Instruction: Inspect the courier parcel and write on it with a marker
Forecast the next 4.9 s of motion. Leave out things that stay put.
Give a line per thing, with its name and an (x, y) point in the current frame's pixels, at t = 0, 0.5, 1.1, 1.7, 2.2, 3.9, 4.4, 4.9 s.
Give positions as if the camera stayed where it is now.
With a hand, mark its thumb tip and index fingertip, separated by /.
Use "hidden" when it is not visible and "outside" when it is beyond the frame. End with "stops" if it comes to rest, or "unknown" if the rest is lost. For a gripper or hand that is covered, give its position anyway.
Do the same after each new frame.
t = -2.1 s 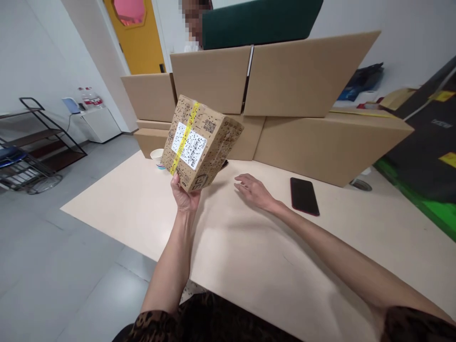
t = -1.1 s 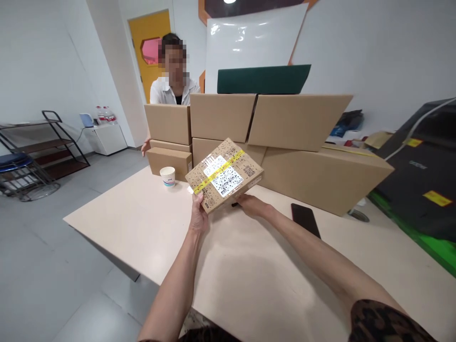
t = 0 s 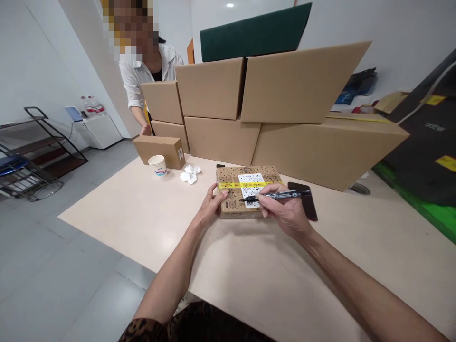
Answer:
speckled cardboard parcel with yellow tape: (249, 191) (250, 192) (253, 192) (253, 191) (254, 192) (249, 192) (257, 198) (258, 203)
black marker pen: (274, 196) (269, 193) (272, 191) (259, 191) (261, 190) hidden hidden hidden
left hand: (227, 189)/(219, 183) (228, 189)/(218, 184) (228, 191)/(219, 185) (228, 189)/(220, 185) (228, 190)/(220, 185) (224, 190)/(221, 184) (229, 191)/(230, 187) (217, 187)/(210, 179)
right hand: (259, 196)/(262, 196) (251, 190)/(253, 188) (246, 190)/(252, 199) (234, 191)/(245, 201) (235, 190)/(246, 200) (286, 197)/(298, 190) (294, 201)/(317, 195) (306, 194)/(317, 201)

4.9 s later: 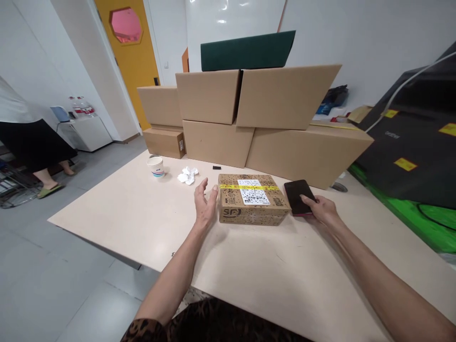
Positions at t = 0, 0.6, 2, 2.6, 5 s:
speckled cardboard parcel with yellow tape: (252, 199) (252, 199) (252, 199) (252, 199) (246, 189)
black smartphone with red edge: (300, 198) (260, 204) (267, 221) (331, 204) (323, 216)
left hand: (217, 186)/(209, 179) (260, 235)/(262, 240) (283, 253)/(273, 247) (281, 267)/(275, 253) (216, 186)/(219, 183)
right hand: (296, 192)/(306, 199) (271, 207)/(273, 193) (279, 222)/(273, 207) (335, 209)/(341, 203) (292, 187)/(273, 191)

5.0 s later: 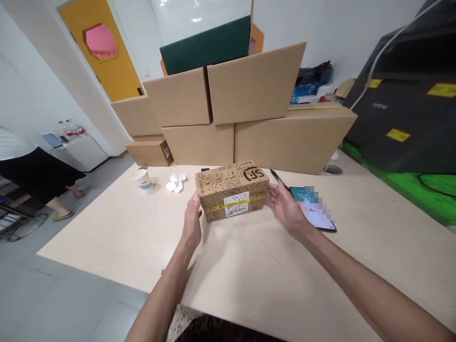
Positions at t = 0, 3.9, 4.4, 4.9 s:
speckled cardboard parcel with yellow tape: (232, 191) (260, 213) stops
left hand: (198, 194)/(205, 189) (219, 214)/(208, 190) (219, 212)/(207, 189) (218, 208)/(217, 197)

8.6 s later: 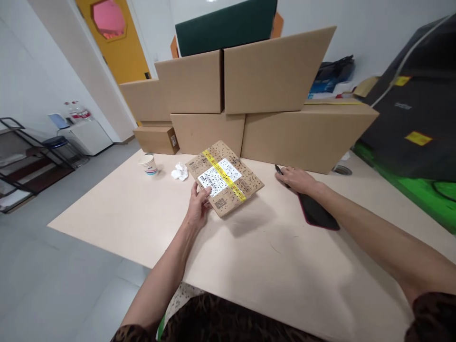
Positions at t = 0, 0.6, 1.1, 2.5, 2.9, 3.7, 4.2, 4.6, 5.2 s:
speckled cardboard parcel with yellow tape: (224, 178) (232, 183) (228, 183) stops
black marker pen: (281, 175) (306, 162) (264, 194) (263, 192) (267, 193) (273, 187) (275, 195) (274, 202) (277, 200)
left hand: (213, 187)/(204, 180) (219, 187)/(206, 181) (221, 187)/(205, 181) (224, 189)/(205, 179) (224, 189)/(205, 179) (223, 189)/(204, 180) (224, 188)/(205, 180) (222, 188)/(205, 179) (220, 183)/(211, 182)
right hand: (286, 177)/(279, 178) (294, 157)/(297, 162) (241, 193)/(242, 198) (238, 191)/(246, 202) (242, 193)/(252, 203) (246, 184)/(254, 196) (244, 192)/(254, 203) (244, 198)/(255, 209) (269, 202)/(279, 208)

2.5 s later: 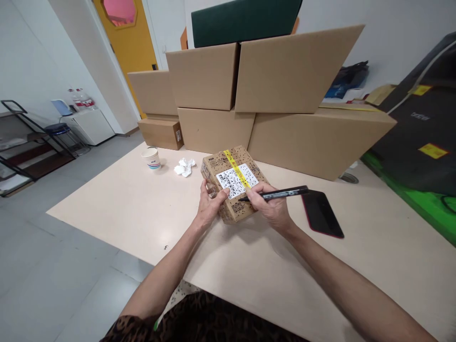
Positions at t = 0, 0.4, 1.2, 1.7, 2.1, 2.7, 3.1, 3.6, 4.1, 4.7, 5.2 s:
speckled cardboard parcel with yellow tape: (234, 182) (235, 183) (233, 184) (234, 183) (235, 183) (234, 185) (236, 187) (237, 190) stops
black marker pen: (275, 194) (279, 195) (285, 190) (287, 198) (286, 206) (281, 203) (292, 201) stops
black smartphone with red edge: (322, 213) (322, 213) (322, 213) (322, 213) (322, 213) (322, 213) (316, 208) (321, 211) (327, 209) (269, 230) (260, 217)
left hand: (229, 188)/(209, 176) (229, 188)/(209, 177) (229, 188)/(208, 177) (229, 187)/(209, 177) (227, 187)/(208, 177) (225, 182)/(215, 180) (225, 181)/(219, 183) (219, 182)/(209, 181) (215, 198)/(199, 181) (266, 240)/(252, 214) (257, 233)/(247, 213)
right hand: (245, 191)/(253, 203) (249, 194)/(259, 204) (255, 184)/(261, 197) (252, 192)/(261, 205) (251, 199)/(262, 211) (272, 205)/(283, 212) (300, 203)/(313, 203) (304, 208)/(329, 199) (319, 200)/(328, 204) (264, 213)/(261, 195) (260, 211)/(253, 194)

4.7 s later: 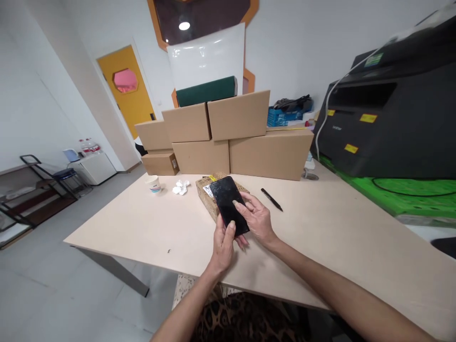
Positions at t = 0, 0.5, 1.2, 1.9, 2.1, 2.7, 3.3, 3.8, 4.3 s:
speckled cardboard parcel with yellow tape: (217, 196) (217, 196) (217, 196) (217, 196) (217, 196) (217, 196) (220, 194) (214, 183) (217, 178)
black smartphone with red edge: (232, 206) (232, 203) (232, 206) (295, 195) (292, 197) (289, 201) stops
left hand: (237, 219)/(234, 210) (235, 220)/(231, 212) (234, 220)/(231, 210) (231, 223)/(225, 209) (230, 223)/(225, 210) (215, 216)/(214, 206) (198, 181)/(202, 184) (208, 186)/(208, 183) (197, 182)/(203, 181)
right hand: (235, 202)/(236, 195) (235, 204)/(232, 196) (238, 206)/(237, 210) (294, 188)/(303, 197) (293, 193)/(301, 200) (293, 197)/(292, 198) (242, 188)/(237, 189) (234, 178)/(229, 182) (242, 176)/(237, 178)

